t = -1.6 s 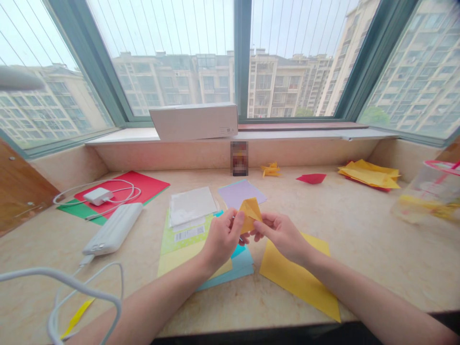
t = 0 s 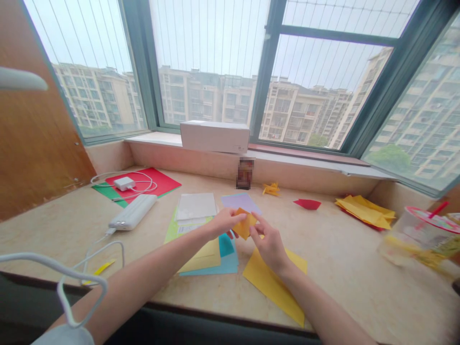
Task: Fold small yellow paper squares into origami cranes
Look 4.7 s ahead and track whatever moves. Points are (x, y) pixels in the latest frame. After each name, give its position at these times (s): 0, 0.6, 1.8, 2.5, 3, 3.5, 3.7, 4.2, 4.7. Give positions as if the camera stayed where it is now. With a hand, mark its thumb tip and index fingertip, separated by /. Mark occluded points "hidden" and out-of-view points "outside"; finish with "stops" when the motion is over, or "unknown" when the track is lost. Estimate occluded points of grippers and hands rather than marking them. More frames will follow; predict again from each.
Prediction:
partly folded yellow origami paper: (244, 223) (244, 223) (247, 232) (245, 229) (245, 231) (251, 226) stops
left hand: (250, 216)/(249, 223) (240, 221)/(246, 216) (248, 227)/(251, 225) (247, 229)/(248, 222) (245, 229)/(250, 222) (247, 222)/(251, 213) (249, 224)/(253, 214) (247, 224)/(254, 214) (245, 222)/(250, 215)
right hand: (251, 226)/(251, 213) (254, 232)/(251, 220) (258, 236)/(249, 233) (257, 230)/(255, 233) (256, 232)/(249, 231) (256, 223)/(257, 214) (256, 224)/(256, 219) (255, 226)/(257, 217) (254, 230)/(258, 219)

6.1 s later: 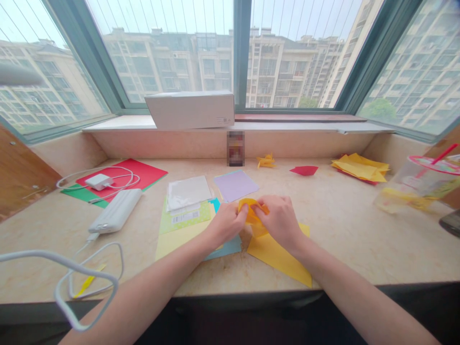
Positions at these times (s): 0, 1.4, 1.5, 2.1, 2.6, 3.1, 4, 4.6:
partly folded yellow origami paper: (250, 210) (247, 207) (249, 207) (248, 216) (251, 218) stops
left hand: (247, 206)/(243, 223) (247, 202)/(247, 195) (247, 205)/(249, 198) (257, 230)/(257, 203) (251, 207)/(258, 206) (253, 212)/(253, 207) (250, 216)/(256, 209) (249, 212)/(257, 210)
right hand: (255, 206)/(256, 209) (257, 211)/(254, 201) (259, 208)/(255, 198) (262, 213)/(252, 208) (255, 209)/(253, 207) (253, 214)/(252, 201) (256, 212)/(255, 191) (255, 213)/(254, 190)

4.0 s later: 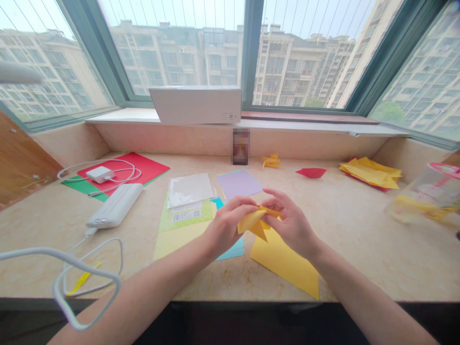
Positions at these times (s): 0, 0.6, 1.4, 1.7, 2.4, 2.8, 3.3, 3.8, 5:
partly folded yellow origami paper: (257, 221) (257, 222) (265, 221) (264, 221) (276, 221) (264, 227) (259, 208) (266, 203) (272, 192)
left hand: (255, 219)/(263, 212) (254, 214)/(263, 213) (256, 212)/(257, 212) (257, 208)/(254, 212) (254, 202)/(254, 208) (267, 228)/(267, 236) (257, 211)/(256, 196) (261, 217)/(267, 211) (254, 202)/(254, 205)
right hand: (262, 215)/(262, 192) (261, 215)/(260, 191) (263, 211)/(263, 189) (267, 207)/(264, 189) (272, 204)/(269, 187) (263, 214)/(257, 199) (268, 224)/(268, 218) (274, 202)/(277, 200) (286, 189)/(292, 180)

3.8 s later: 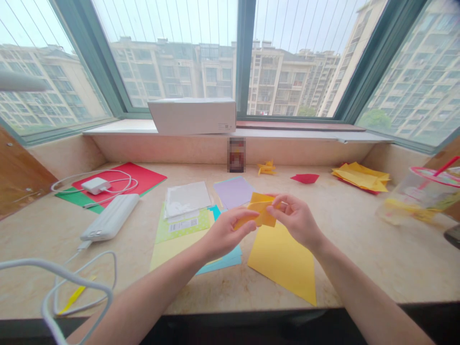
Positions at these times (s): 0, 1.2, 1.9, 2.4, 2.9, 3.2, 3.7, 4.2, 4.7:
partly folded yellow origami paper: (262, 210) (267, 199) (271, 196) (271, 198) (271, 197) (268, 198) (267, 198) (263, 201) (260, 196)
left hand: (257, 224)/(263, 218) (250, 210)/(251, 212) (248, 207)/(248, 214) (246, 214)/(245, 207) (246, 215)/(247, 216) (246, 211)/(242, 212) (243, 203)/(244, 212) (239, 201)/(238, 209) (234, 194)/(235, 203)
right hand: (270, 209)/(273, 207) (281, 196)/(286, 187) (284, 194)/(292, 187) (283, 193)/(290, 188) (283, 194)/(289, 189) (282, 195)/(287, 188) (282, 195)/(286, 185) (275, 199)/(273, 192) (274, 198)/(275, 198)

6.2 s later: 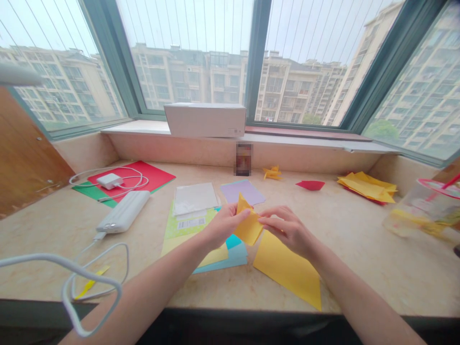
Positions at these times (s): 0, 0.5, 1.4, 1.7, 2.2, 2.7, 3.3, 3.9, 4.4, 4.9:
partly folded yellow origami paper: (248, 222) (255, 221) (261, 221) (267, 223) (265, 226) (263, 230) (264, 226) (266, 221) (271, 226) (270, 229)
left hand: (257, 211)/(258, 214) (256, 206)/(261, 211) (259, 211)/(262, 208) (263, 214)/(268, 217) (265, 219)/(268, 218) (265, 218)/(262, 216) (261, 221)/(261, 219) (262, 229)/(264, 212) (258, 214)/(255, 213) (257, 214)/(256, 216)
right hand: (267, 227)/(258, 222) (267, 220)/(257, 208) (266, 217)/(266, 212) (268, 215)/(267, 210) (268, 216)/(269, 215) (263, 225)/(259, 219) (262, 218)/(263, 215) (269, 218)/(264, 205) (264, 223)/(264, 205) (264, 225)/(261, 209)

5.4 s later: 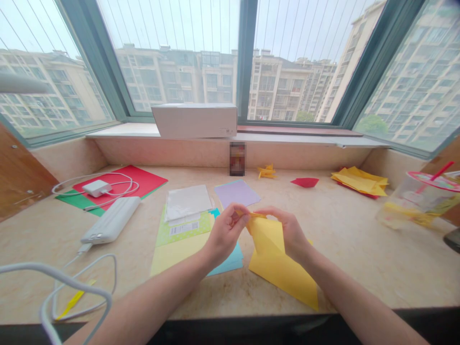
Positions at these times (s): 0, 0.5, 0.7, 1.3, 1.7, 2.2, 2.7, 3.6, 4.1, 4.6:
partly folded yellow origami paper: (267, 235) (272, 235) (273, 236) (267, 230) (261, 224) (257, 219) (253, 220) (263, 240) (264, 243) (265, 239)
left hand: (251, 216)/(249, 217) (251, 218)/(251, 221) (251, 219)/(251, 221) (249, 217)/(251, 220) (267, 241)/(263, 218) (253, 228)/(252, 204) (249, 213)/(244, 202) unknown
right hand: (258, 227)/(253, 217) (259, 227)/(255, 217) (261, 227)/(256, 219) (262, 223)/(265, 219) (262, 219)/(264, 221) (263, 217)/(259, 215) (269, 211)/(255, 205) (264, 232)/(260, 232) (276, 235)/(261, 241) (282, 241)/(271, 246)

